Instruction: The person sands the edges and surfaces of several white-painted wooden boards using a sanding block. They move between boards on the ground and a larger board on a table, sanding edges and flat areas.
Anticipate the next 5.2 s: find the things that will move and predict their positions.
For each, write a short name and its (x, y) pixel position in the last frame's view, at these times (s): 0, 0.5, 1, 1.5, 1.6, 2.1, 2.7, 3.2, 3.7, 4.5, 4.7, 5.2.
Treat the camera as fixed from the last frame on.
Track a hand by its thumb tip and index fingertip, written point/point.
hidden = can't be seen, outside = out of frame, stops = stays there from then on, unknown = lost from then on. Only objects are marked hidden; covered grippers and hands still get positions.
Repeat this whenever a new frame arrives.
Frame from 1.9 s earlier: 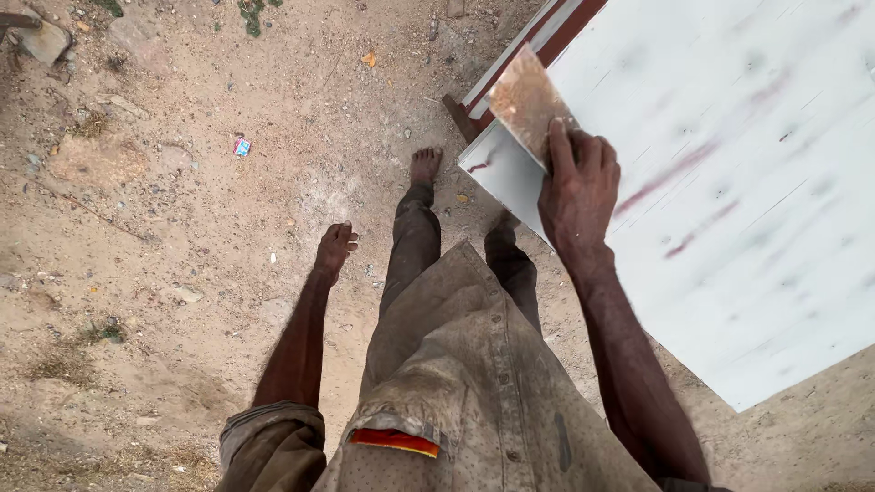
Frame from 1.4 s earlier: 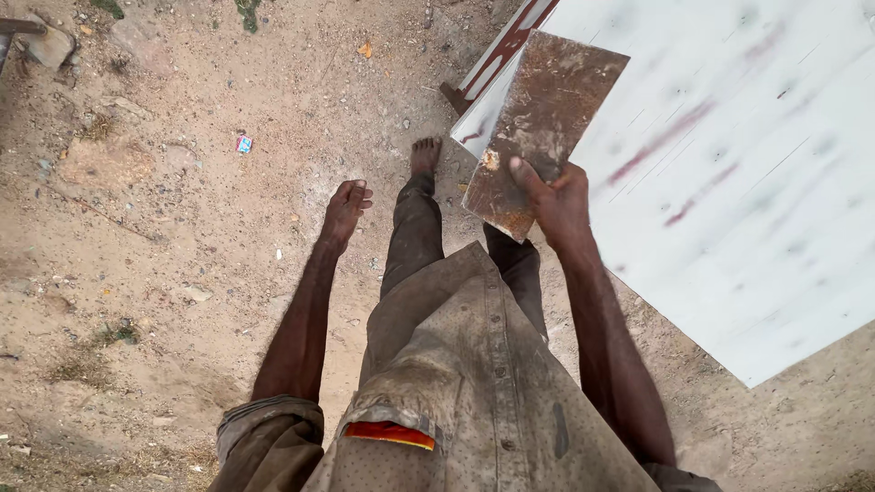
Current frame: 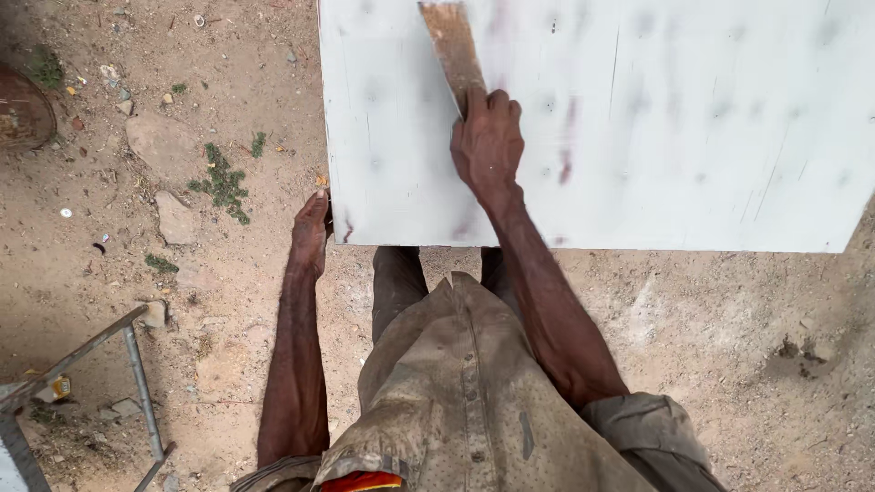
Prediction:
rusty rectangular metal scraper plate: (458, 61) (418, 105) outside outside outside outside outside outside outside outside outside outside
left hand: (322, 194)/(336, 189) (346, 159)/(371, 159) (350, 167)/(379, 180) (310, 197)/(333, 216) (294, 203)/(316, 228) (256, 199)/(274, 213) (311, 153)/(280, 143) (451, 39)/outside (437, 43)/(406, 4) (438, 44)/(405, 7) (444, 42)/(413, 2) (484, 37)/outside
right hand: (469, 129)/(476, 108) (468, 139)/(434, 107) outside outside outside outside (528, 13)/outside outside outside outside outside outside

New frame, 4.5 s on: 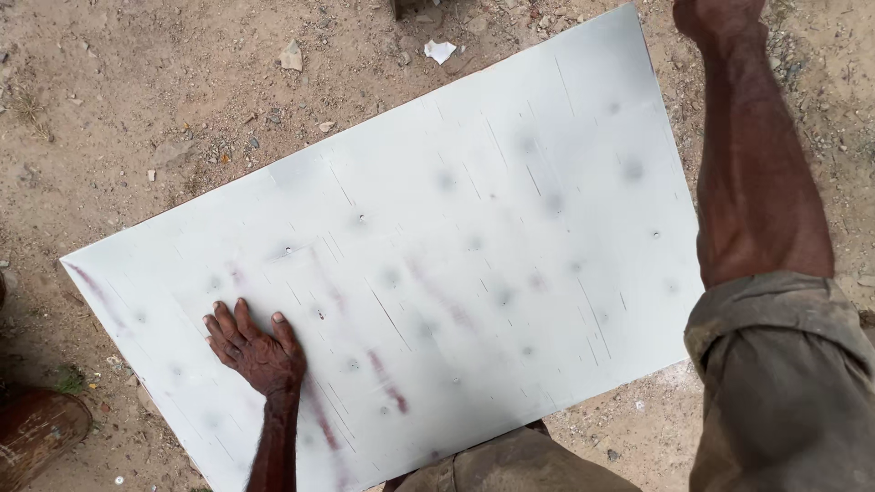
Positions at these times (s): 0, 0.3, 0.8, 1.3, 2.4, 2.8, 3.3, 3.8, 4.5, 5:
rusty rectangular metal scraper plate: (660, 17) outside (287, 103) hidden hidden (315, 397) (407, 456) (628, 231) (488, 413) (326, 418)
left hand: (275, 316)/(238, 304) (279, 312)/(241, 299) (309, 291)/(269, 279) (312, 273)/(267, 257) outside/(302, 483) (271, 488)/(282, 469) (275, 478)/(286, 463) outside outside outside
right hand: outside outside (260, 139)/(272, 148) unknown

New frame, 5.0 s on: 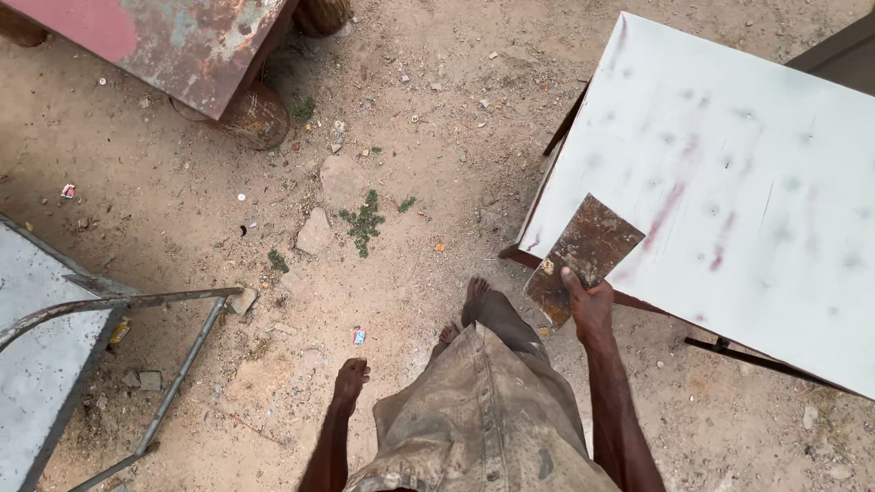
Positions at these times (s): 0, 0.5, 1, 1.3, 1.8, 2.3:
rusty rectangular metal scraper plate: (584, 256) (509, 158) (543, 148) (488, 168) (449, 151) (435, 137)
left hand: (370, 347)/(374, 352) (360, 223)/(362, 232) (402, 76)/(402, 86) (514, 20)/(521, 28) (571, 99)/(598, 111) (562, 159)/(579, 197)
right hand: (567, 272)/(571, 289) (495, 165)/(499, 190) (526, 137)/(514, 162) (483, 153)/(481, 158) (450, 135)/(452, 145) (444, 135)/(437, 134)

